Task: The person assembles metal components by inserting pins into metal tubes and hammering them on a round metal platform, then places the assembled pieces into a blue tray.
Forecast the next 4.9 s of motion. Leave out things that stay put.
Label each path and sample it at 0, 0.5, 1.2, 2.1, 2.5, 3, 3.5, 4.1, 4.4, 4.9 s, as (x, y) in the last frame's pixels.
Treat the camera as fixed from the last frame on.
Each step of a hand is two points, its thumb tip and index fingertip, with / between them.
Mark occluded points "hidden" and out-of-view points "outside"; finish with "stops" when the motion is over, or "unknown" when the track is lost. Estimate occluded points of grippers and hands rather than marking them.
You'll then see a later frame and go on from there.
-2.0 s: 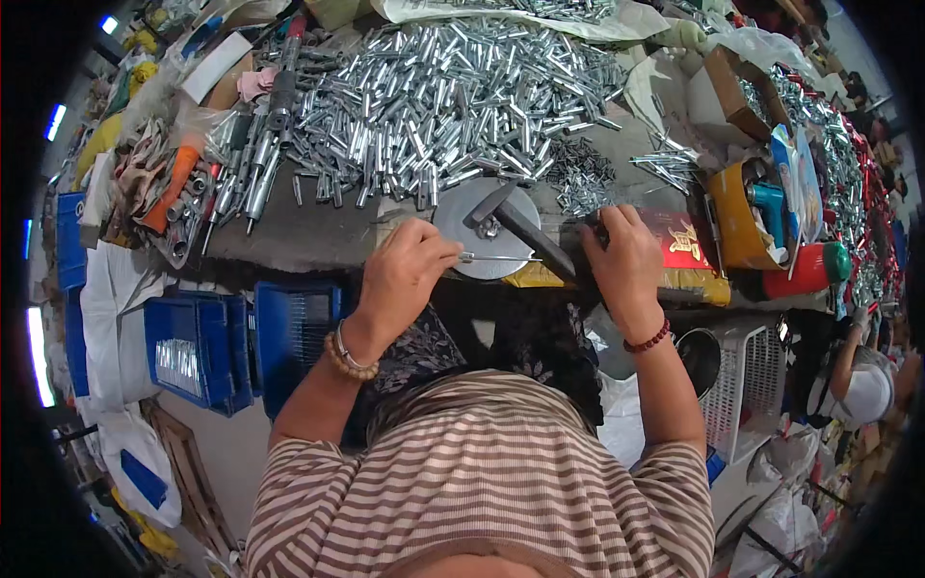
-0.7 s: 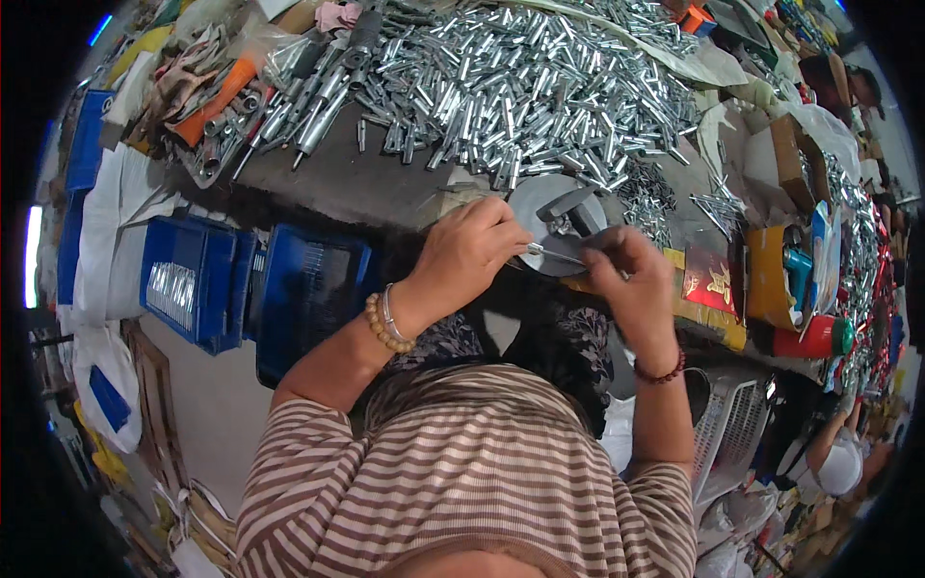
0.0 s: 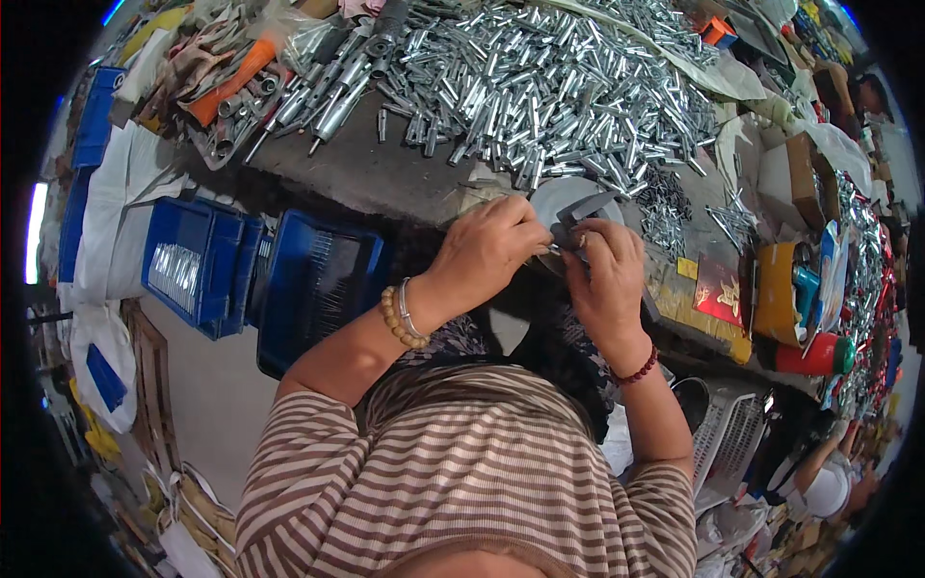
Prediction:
dark metal hammer: (590, 210) (590, 210) (590, 210) (598, 244) (588, 264) (611, 233) stops
silver tube with thin rod attached: (555, 249) (555, 245) (561, 250) (564, 252) (552, 253) (556, 256) (530, 273) (304, 313) hidden hidden
left hand: (537, 249)/(540, 240) (534, 246)/(540, 237) (539, 246)/(542, 237) (533, 246)/(539, 239) (532, 246)/(545, 238) (532, 251)/(541, 241) (524, 273)/(510, 221) (302, 311)/(291, 302) (301, 324)/(296, 324) (313, 327)/(309, 330)
right hand: (571, 256)/(578, 240) (570, 251)/(576, 235) (589, 258)/(597, 242) (635, 294)/(628, 272) (612, 305)/(608, 281) (597, 288)/(602, 274) (533, 328)/(540, 317) (533, 321)/(533, 303) (520, 326)/(520, 309) (513, 342)/(514, 332)

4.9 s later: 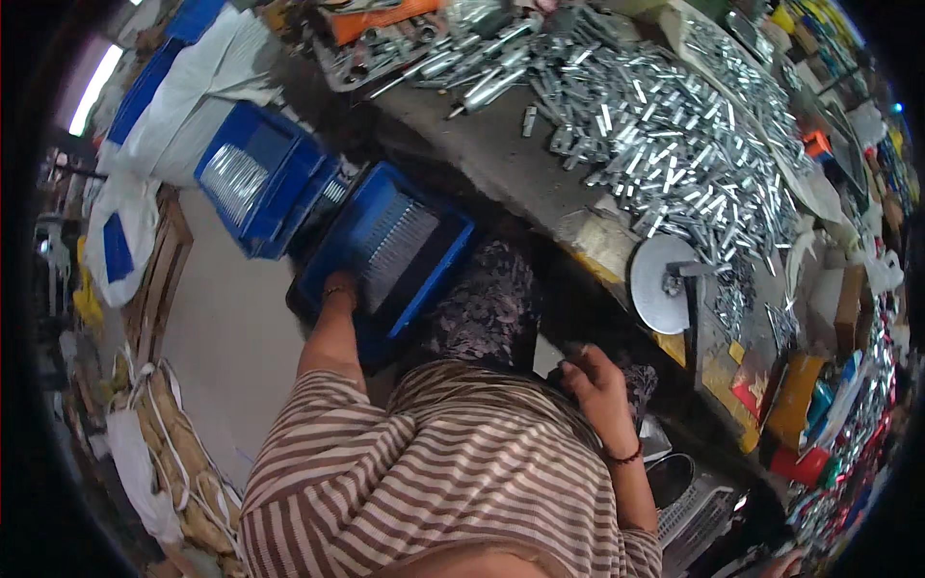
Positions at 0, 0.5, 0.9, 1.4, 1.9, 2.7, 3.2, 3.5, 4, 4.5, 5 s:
silver metal tube: hidden hidden hidden hidden hidden hidden hidden (595, 197) (628, 285) (636, 295) (638, 292)
left hand: (354, 282)/(348, 282) (381, 197)/(371, 200) (343, 274)/(346, 271) (358, 275)/(360, 272) (353, 279)/(354, 282) (385, 214)/(379, 213) (561, 152)/(550, 132) (595, 201)/(594, 191) (623, 286)/(629, 281) (627, 290)/(635, 281) (627, 291)/(637, 283)
right hand: (565, 367)/(568, 359) (557, 370)/(561, 353) (573, 376)/(571, 367) (562, 369)/(561, 356) (562, 369)/(560, 361) (552, 365)/(554, 351) (608, 385)/(615, 362) (757, 354)/(762, 359) (763, 327)/(768, 324) (658, 334)/(664, 327) (661, 332)/(663, 320)

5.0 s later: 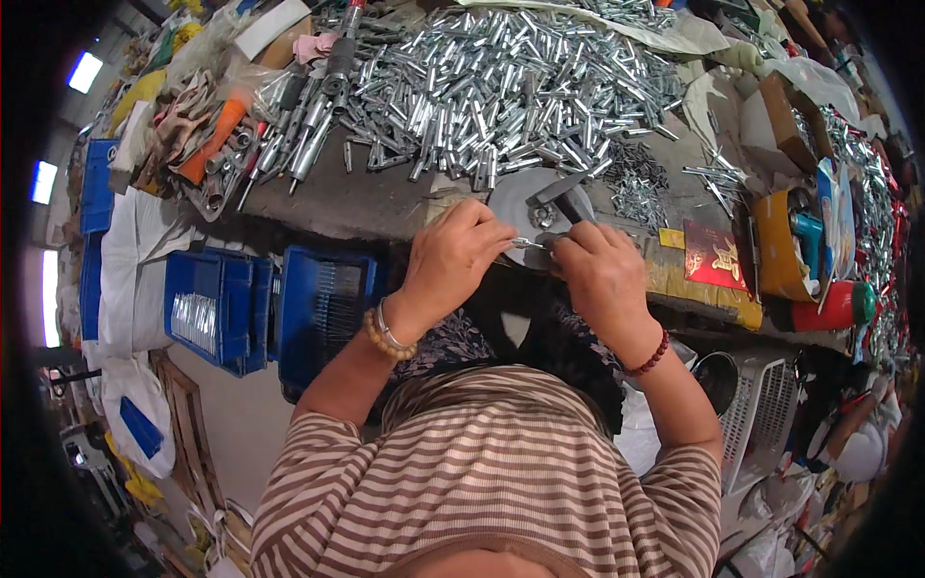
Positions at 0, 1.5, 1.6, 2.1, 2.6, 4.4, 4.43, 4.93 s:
dark metal hammer: (572, 208) (572, 208) (572, 208) (572, 208) (588, 219) (569, 226) stops
silver metal tube: (517, 241) (506, 228) (521, 240) (520, 240) (519, 241) (508, 248) (505, 250) (325, 316)
thin silver rod: (539, 247) hidden hidden hidden (560, 250) (519, 293) (516, 296) (356, 326)
left hand: (506, 246)/(512, 234) (497, 246)/(506, 237) (497, 246)/(507, 237) (503, 245)/(511, 234) (507, 245)/(511, 231) (501, 270)/(488, 227) (501, 271)/(485, 229) (335, 312)/(321, 305)
right hand: (566, 265)/(558, 252) (531, 230)/(519, 204) (531, 234)/(530, 195) (537, 240)/(529, 205) (605, 249)/(610, 225) (523, 322)/(532, 306) (520, 323)/(529, 307) (586, 270)/(591, 238)

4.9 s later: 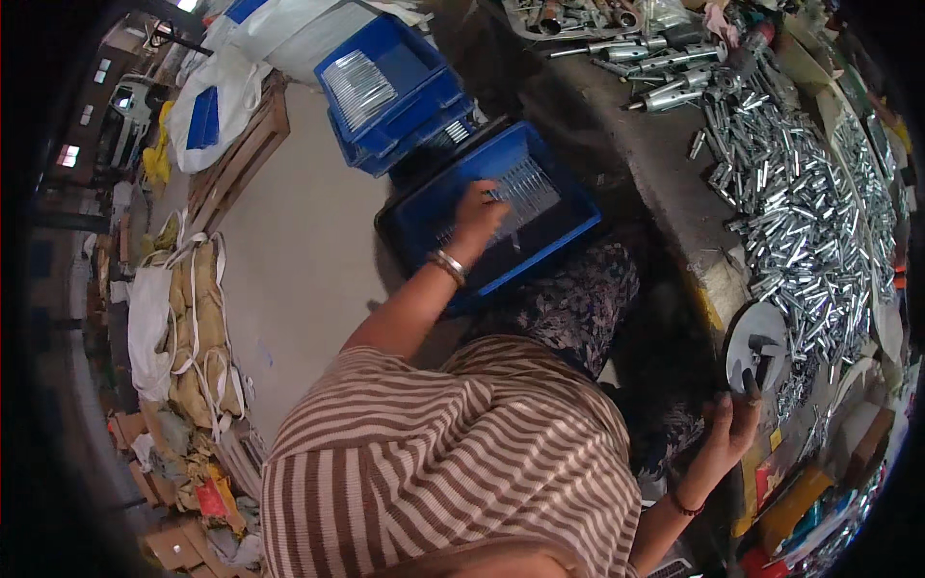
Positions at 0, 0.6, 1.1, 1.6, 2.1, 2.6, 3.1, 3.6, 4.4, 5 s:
thin silver rod: hidden hidden hidden hidden hidden (744, 395) (727, 365) (733, 364) (732, 378) (734, 377)
left hand: (510, 209)/(499, 189) (450, 220)/(445, 218) (637, 134)/(635, 116) (684, 160)/(697, 135) (718, 336)/(732, 334) stops
right hand: (726, 400)/(745, 382) (722, 397)/(740, 381) (715, 394)/(728, 377) (767, 442)/(773, 447) (797, 442)/(804, 434) (740, 389)/(746, 389) (727, 388)/(736, 389) (730, 387)/(740, 381) (766, 401)/(774, 406) (772, 389)/(783, 391)

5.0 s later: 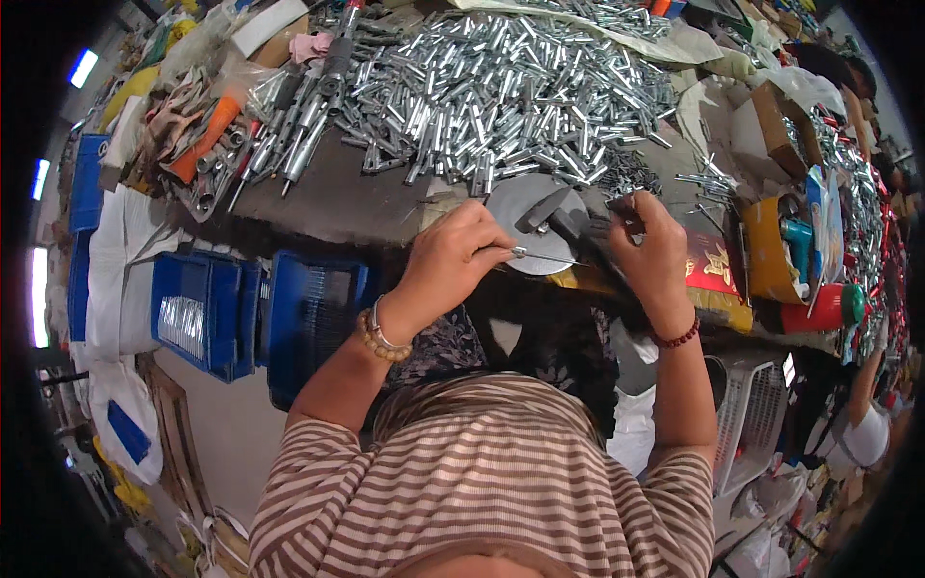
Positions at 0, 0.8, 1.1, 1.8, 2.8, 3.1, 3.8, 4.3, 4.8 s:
dark metal hammer: (568, 230) (568, 230) (568, 230) (574, 253) (576, 224) stops
silver metal tube: (515, 251) (520, 247) (519, 248) (517, 250) (514, 246) (506, 246) (334, 290) (346, 260) hidden
thin silver rod: (554, 260) hidden hidden (550, 258) (527, 288) (520, 288) (362, 302) hidden hidden
left hand: (502, 252)/(505, 243) (506, 254)/(505, 245) (505, 254)/(503, 243) (503, 252)/(507, 241) (501, 267)/(492, 227) (513, 272)/(489, 229) (343, 290)/(329, 287) (348, 261)/(340, 262) (280, 213)/(277, 214)
right hand: (610, 223)/(621, 213) (539, 252)/(530, 204) (533, 260)/(515, 231) (593, 283)/(582, 261) (529, 316)/(541, 311) (529, 315)/(531, 306) (583, 248)/(579, 237) (588, 261)/(585, 252) (559, 268)/(554, 266)

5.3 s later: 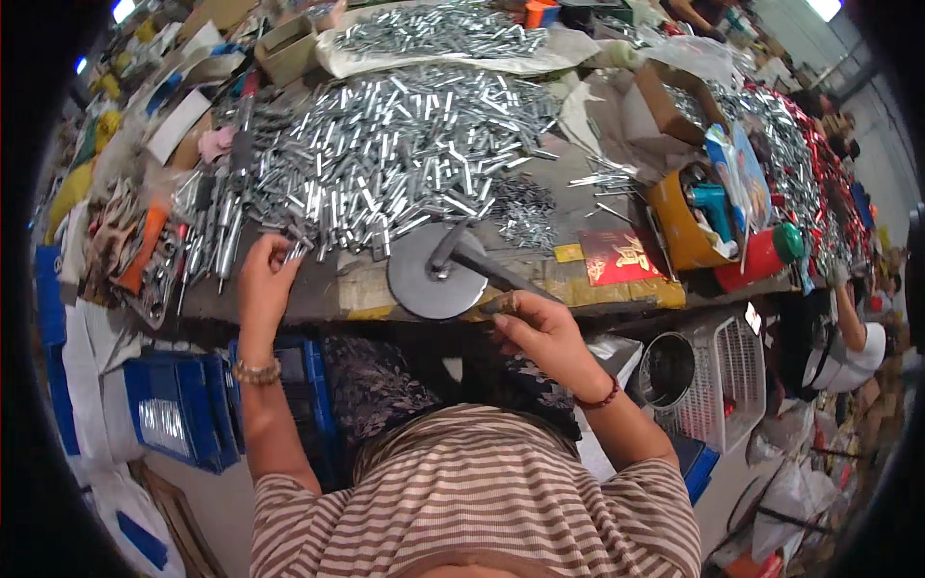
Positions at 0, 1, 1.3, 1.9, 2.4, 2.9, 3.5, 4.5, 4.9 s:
dark metal hammer: (487, 269) (487, 269) (487, 269) (487, 269) (487, 269) (487, 269) (487, 269) (485, 256) (477, 292)
silver metal tube: (293, 253) (418, 299) (411, 296) (428, 295) stops
left hand: (296, 260)/(285, 246) (418, 307)/(413, 290) stops
right hand: (498, 318)/(492, 317) (478, 305)/(476, 299) (473, 303)/(469, 297) (471, 298)/(467, 293) (551, 258)/(559, 251) (551, 249)/(554, 241) (453, 292)/(438, 256) (513, 283)/(507, 256) (512, 317)/(493, 300)

